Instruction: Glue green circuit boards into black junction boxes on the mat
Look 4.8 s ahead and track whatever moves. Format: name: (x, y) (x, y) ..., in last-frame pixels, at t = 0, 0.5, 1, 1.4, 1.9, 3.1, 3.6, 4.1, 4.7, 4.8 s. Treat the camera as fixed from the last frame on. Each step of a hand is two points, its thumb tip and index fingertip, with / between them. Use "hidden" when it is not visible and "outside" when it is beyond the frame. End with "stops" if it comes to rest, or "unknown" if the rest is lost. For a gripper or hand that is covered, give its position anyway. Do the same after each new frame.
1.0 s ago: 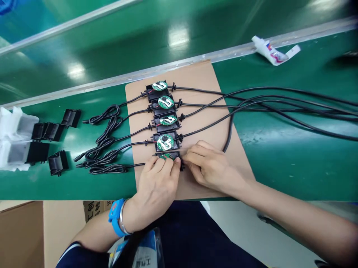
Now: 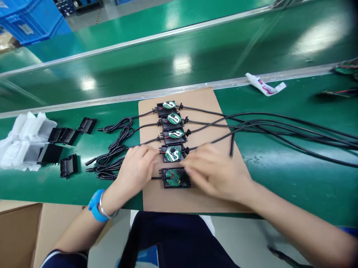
left hand: (154, 160)/(159, 155) (158, 151)/(156, 149) (169, 150)/(164, 149) (172, 150)/(168, 147) (160, 153)/(163, 148) (169, 158)/(174, 160) (170, 158)/(178, 156) (172, 159)/(182, 151) (161, 147)/(174, 139) (156, 140)/(162, 133)
right hand: (184, 167)/(178, 163) (212, 156)/(202, 161) (200, 157)/(202, 165) (194, 159)/(176, 153) (182, 160)/(173, 153) (194, 158)/(187, 158) (192, 151)/(193, 157) (190, 150)/(192, 154) (195, 140)/(191, 143) (195, 133)/(189, 131)

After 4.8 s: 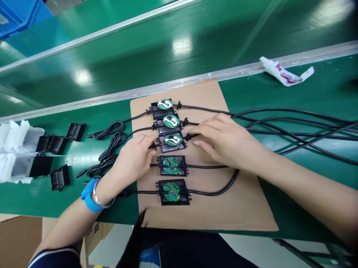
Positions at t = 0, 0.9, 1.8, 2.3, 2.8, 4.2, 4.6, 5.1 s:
left hand: (151, 151)/(158, 142) (156, 144)/(155, 143) (155, 145)/(158, 142) (154, 139)/(152, 145) (153, 141)/(149, 145) (163, 154)/(173, 153) (161, 153)/(177, 148) (159, 154)/(179, 145)

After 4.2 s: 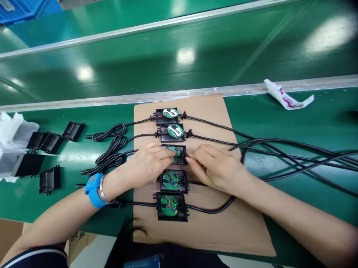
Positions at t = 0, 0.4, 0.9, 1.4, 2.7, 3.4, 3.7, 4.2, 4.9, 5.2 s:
black junction box with circuit board and cables: (175, 155) (176, 154) (179, 154) (182, 155) (170, 161) stops
left hand: (164, 163)/(175, 164) (163, 162)/(180, 158) (161, 163)/(181, 156) (170, 163)/(181, 153) (155, 148)/(157, 148) (155, 128)/(156, 128) (159, 131)/(157, 131) (155, 136)/(157, 133) (153, 135)/(157, 131) (168, 141)/(168, 141)
right hand: (192, 158)/(195, 164) (192, 156)/(194, 161) (192, 155)/(191, 155) (192, 153)/(190, 159) (173, 160)/(169, 154) (201, 138)/(184, 135) (190, 136)/(176, 134) (182, 137)/(171, 135) (181, 142)/(170, 139) (192, 139)/(181, 132)

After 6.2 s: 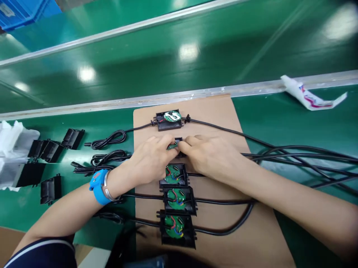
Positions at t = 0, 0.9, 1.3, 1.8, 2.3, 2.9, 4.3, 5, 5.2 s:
black junction box with circuit board and cables: (175, 147) (168, 147) (163, 148) (168, 151) stops
black junction box with circuit board and cables: (169, 119) (169, 119) (169, 119) (168, 122) (170, 122) (165, 123) (162, 122) (162, 121) (167, 123)
left hand: (163, 159)/(175, 155) (151, 148)/(159, 143) (152, 149)/(154, 150) (148, 131)/(147, 126) (153, 120)/(151, 123) (155, 122)/(153, 125) (146, 120)/(148, 122) (144, 122)/(151, 122) (155, 128)/(159, 129)
right hand: (190, 151)/(187, 155) (192, 150)/(180, 148) (160, 162)/(158, 147) (187, 129)/(186, 122) (187, 124)/(194, 132) (178, 125)/(173, 122) (171, 127)/(161, 124) (172, 127)/(164, 129) (176, 129)/(163, 126)

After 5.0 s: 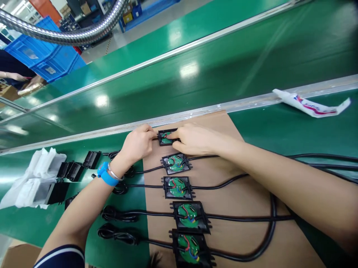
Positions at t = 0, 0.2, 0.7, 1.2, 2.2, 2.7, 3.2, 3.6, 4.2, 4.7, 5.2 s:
black junction box with circuit board and cables: (191, 249) (191, 249) (191, 249) (191, 249) (191, 249) (191, 249) (191, 249) (191, 249) (191, 249) outside (177, 217)
black junction box with circuit board and cables: (190, 216) (190, 216) (190, 216) (190, 216) (190, 216) (190, 216) (190, 216) (190, 216) (190, 216) (192, 227) (176, 169)
black junction box with circuit board and cables: (178, 187) (178, 187) (178, 187) (178, 187) (178, 187) (178, 187) (178, 187) (178, 187) (178, 187) (186, 197) (171, 143)
black junction box with circuit board and cables: (167, 137) (172, 138) (169, 147) (170, 148) (172, 145) (172, 144) (163, 150) (163, 151) (166, 153) (166, 153) hidden
left hand: (152, 139)/(158, 138) (161, 143)/(166, 144) (160, 160)/(169, 156) (161, 160)/(172, 151) (163, 157)/(174, 147) (164, 159)/(175, 145) (152, 151)/(154, 151) (154, 151)/(156, 152) (152, 182)/(151, 166) (132, 267)/(144, 218) (119, 185)/(128, 170)
right hand: (176, 141)/(171, 143) (180, 143)/(169, 141) (185, 150)/(190, 155) (183, 146)/(190, 152) (183, 143)/(184, 146) (183, 142)/(180, 146) (167, 156)/(163, 148) (163, 157)/(164, 153) (184, 186)/(176, 165) (230, 234)/(230, 217) (215, 166)/(212, 160)

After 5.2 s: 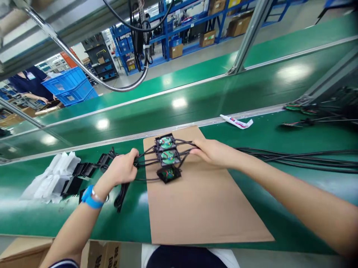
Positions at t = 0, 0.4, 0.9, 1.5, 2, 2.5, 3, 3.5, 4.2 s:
black junction box with circuit board and cables: (169, 173) (161, 174) (161, 172) (153, 113) (143, 123) (102, 146) stops
black junction box with circuit board and cables: (169, 157) (162, 154) (160, 153) (145, 110) hidden hidden hidden hidden hidden
black junction box with circuit board and cables: (166, 142) (160, 143) (159, 142) (144, 103) hidden hidden hidden hidden hidden
empty black plastic box: (83, 195) (83, 195) (83, 195) (83, 195) (83, 195) (90, 205) (94, 203) (96, 204) (95, 187)
empty black plastic box: (105, 160) (105, 160) (105, 160) (105, 160) (105, 160) (104, 176) (107, 183) (110, 182) (152, 155)
empty black plastic box: (89, 170) (89, 170) (89, 170) (89, 170) (89, 170) (89, 170) (97, 179) (100, 180) (136, 158)
empty black plastic box: (79, 169) (79, 169) (79, 169) (79, 169) (79, 169) (79, 169) (79, 169) (94, 174) (126, 171)
left hand: (131, 168)/(138, 159) (133, 180)/(132, 148) (126, 177)/(132, 155) (122, 128)/(117, 114) (107, 140)/(106, 130) (90, 213)/(90, 205) (81, 196)/(86, 192) (91, 202)/(90, 194) (97, 181)/(101, 185)
right hand: (190, 151)/(190, 151) (192, 158)/(186, 139) (201, 147)/(200, 145) (227, 74)/(231, 70) (168, 114)/(169, 112) (110, 179)/(108, 183) (105, 179)/(101, 184) (105, 182)/(95, 178) (135, 165)/(128, 169)

